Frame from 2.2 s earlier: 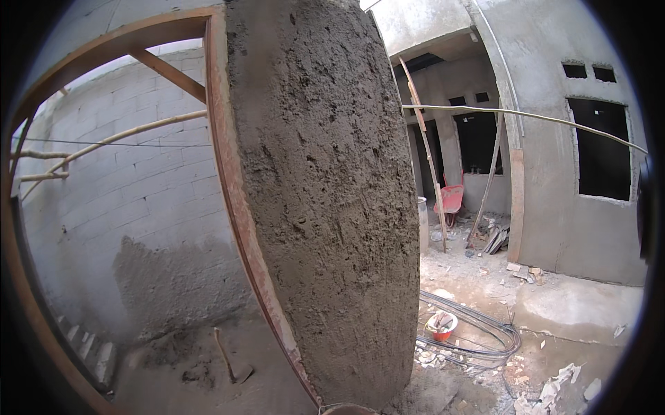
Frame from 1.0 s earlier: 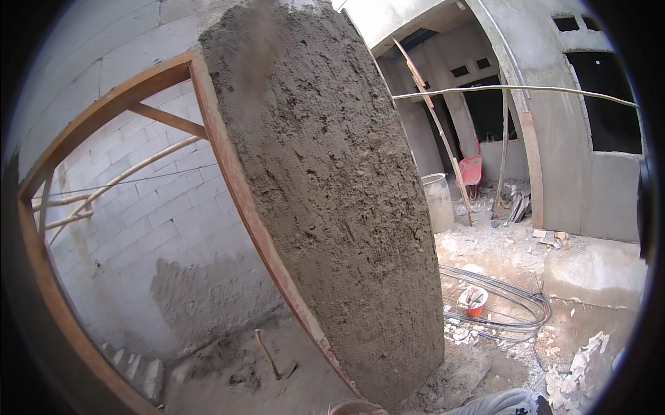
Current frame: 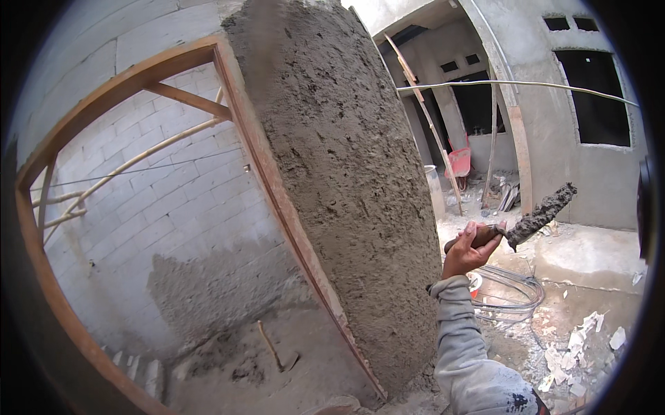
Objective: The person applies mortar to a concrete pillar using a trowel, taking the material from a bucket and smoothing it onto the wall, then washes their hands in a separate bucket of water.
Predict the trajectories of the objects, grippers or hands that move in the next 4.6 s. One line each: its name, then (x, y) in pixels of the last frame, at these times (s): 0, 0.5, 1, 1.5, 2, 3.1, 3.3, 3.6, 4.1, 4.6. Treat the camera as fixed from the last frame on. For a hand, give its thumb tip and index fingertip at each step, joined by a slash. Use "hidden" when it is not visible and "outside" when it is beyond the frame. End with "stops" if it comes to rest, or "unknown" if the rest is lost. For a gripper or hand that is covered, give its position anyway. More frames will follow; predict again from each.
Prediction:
steel trowel with wooden handle: (519, 230) outside (374, 390) (482, 252) outside (489, 319) (344, 380) outside (356, 393) (478, 282)
mortar-caked orange bucket with wire handle: (341, 410) outside (349, 411) (332, 414) outside outside outside outside outside outside
right hand: (472, 225)/(497, 220) outside (405, 409)/(386, 409) (430, 285)/(447, 276) outside (431, 313)/(458, 309) (372, 401)/(367, 386) outside outside/(363, 413) (416, 271)/(448, 272)

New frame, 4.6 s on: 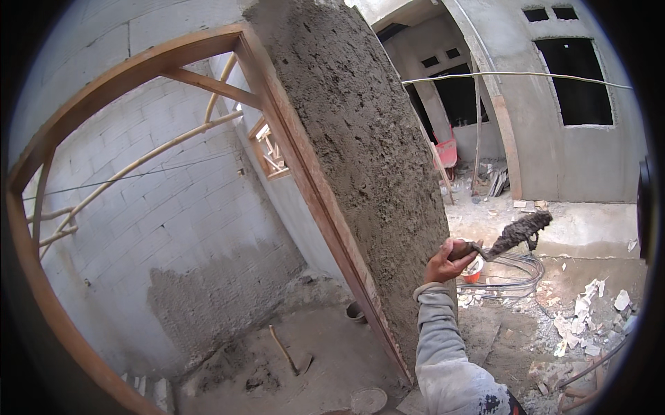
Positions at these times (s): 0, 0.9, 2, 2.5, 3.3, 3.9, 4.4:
steel trowel with wooden handle: (504, 241) (392, 413) (380, 411) outside (535, 136) outside outside
mortar-caked orange bucket with wire handle: (373, 410) (379, 405) outside (388, 403) outside outside outside
right hand: (449, 240)/(477, 237) outside (421, 410)/(414, 403) outside (481, 145)/(504, 139) outside outside

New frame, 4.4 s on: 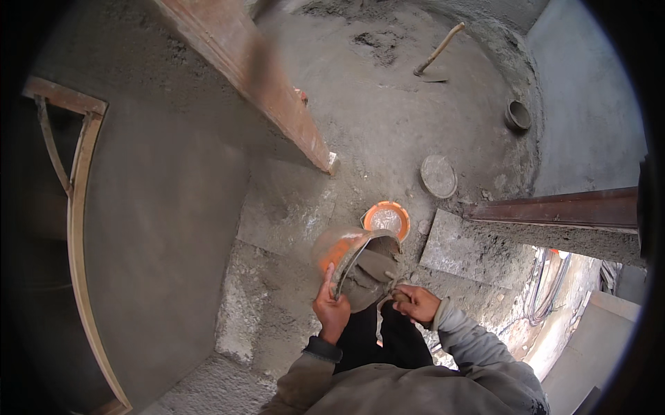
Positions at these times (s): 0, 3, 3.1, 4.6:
steel trowel with wooden handle: (380, 272) (451, 265) (460, 272) (477, 244)
mortar-caked orange bucket with wire handle: (356, 269) (442, 260) (457, 273) (433, 257)
left hand: (344, 292)/(335, 264) (422, 271)/(423, 262) (436, 277)/(440, 271) (426, 266)/(422, 260)
right hand: (397, 301)/(399, 299) (449, 287)/(446, 286) (456, 292)/(459, 288) (475, 263)/(475, 262)

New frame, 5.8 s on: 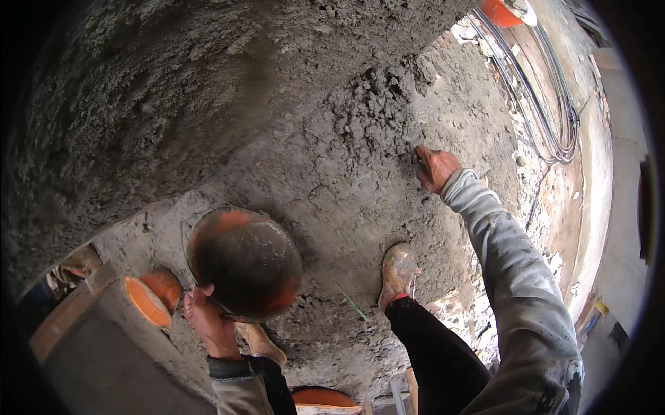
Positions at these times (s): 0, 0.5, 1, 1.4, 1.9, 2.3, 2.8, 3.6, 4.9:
steel trowel with wooden handle: (414, 140) (453, 162) (353, 180) (420, 174) (420, 170) (407, 191) (388, 217) (410, 193) (458, 102)
mortar-caked orange bucket with wire handle: (244, 262) (243, 277) (235, 281) (234, 283) (230, 289) (228, 294) (234, 289) stops
left hand: (207, 290)/(204, 291) (206, 308)/(203, 304) (208, 313)/(209, 296) stops
right hand: (422, 171)/(421, 154) (436, 204)/(445, 196) (350, 212)/(359, 206) (421, 228)/(427, 222) (431, 217)/(440, 208) (425, 237)/(431, 225) (393, 262)/(403, 250) (400, 247)/(410, 243) (455, 140)/(463, 136)

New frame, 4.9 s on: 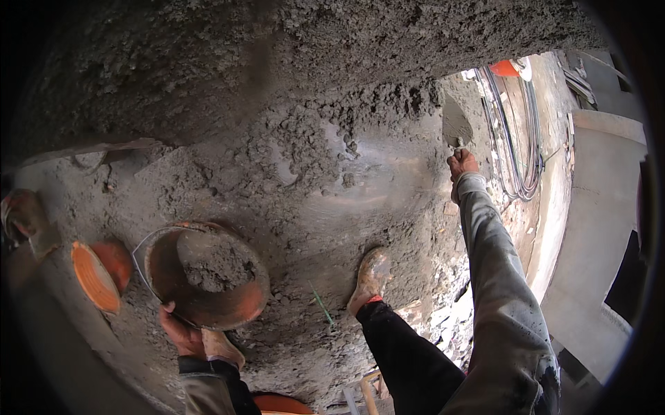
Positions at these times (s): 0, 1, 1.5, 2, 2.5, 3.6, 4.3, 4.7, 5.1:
steel trowel with wooden handle: (456, 129) (361, 157) (375, 163) (333, 120) (252, 211) (230, 257) (214, 218) (194, 199) (251, 258)
mortar-caked orange bucket with wire handle: (206, 275) (209, 276) (215, 272) (217, 269) (219, 263) (221, 268) (181, 353) (177, 343) (197, 336)
left hand: (173, 302)/(176, 283) (174, 304)/(179, 286) (177, 303)/(182, 286) (180, 301)/(182, 290) (185, 297)/(182, 297) (195, 294)/(193, 292) (181, 393)/(170, 384) (179, 388)/(165, 378) (194, 381)/(181, 373)
right hand: (447, 160)/(453, 158) (374, 205)/(383, 191) (391, 217)/(395, 205) (352, 144)/(356, 133) (322, 243)/(320, 222) (302, 261)/(284, 243) (230, 244)/(232, 245) (218, 231)/(221, 232) (295, 262)/(299, 255)

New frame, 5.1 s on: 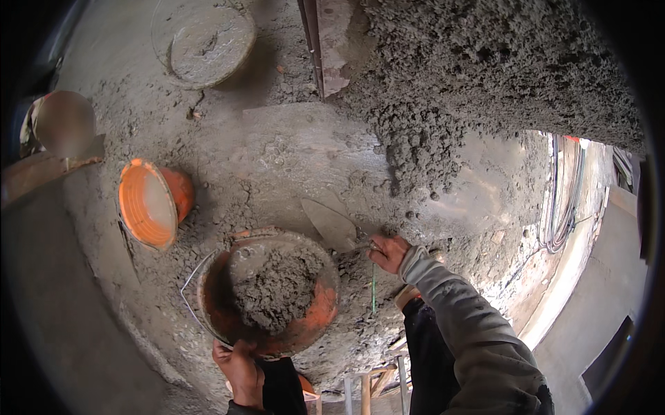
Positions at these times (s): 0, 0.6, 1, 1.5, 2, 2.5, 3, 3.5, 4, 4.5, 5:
steel trowel with wooden handle: (337, 228) (421, 159) (378, 167) (415, 213) (453, 136) (421, 213) (450, 188) (446, 128) (339, 258) (341, 251) (212, 318)
mortar-caked orange bucket with wire handle: (268, 294) (321, 255) (322, 252) (307, 298) (341, 256) (341, 237) (335, 239) (338, 229) (320, 227) (298, 240) (176, 317)
left hand: (248, 342)/(236, 331) (293, 301)/(284, 291) (297, 304)/(287, 296) (289, 343)/(277, 333) (321, 304)/(312, 294) (313, 281)/(306, 275) (276, 268)/(287, 261) (271, 239)/(279, 248) (267, 213)/(264, 212) (325, 282)/(317, 299) (161, 339)/(181, 348)
right hand: (381, 243)/(384, 238) (459, 190)/(458, 171) (411, 207)/(404, 199) (445, 221)/(450, 214) (484, 168)/(488, 155) (450, 229)/(455, 221) (477, 198)/(479, 185) (478, 153)/(485, 141) (399, 275)/(404, 291) (378, 277)/(380, 295) (220, 325)/(243, 327)

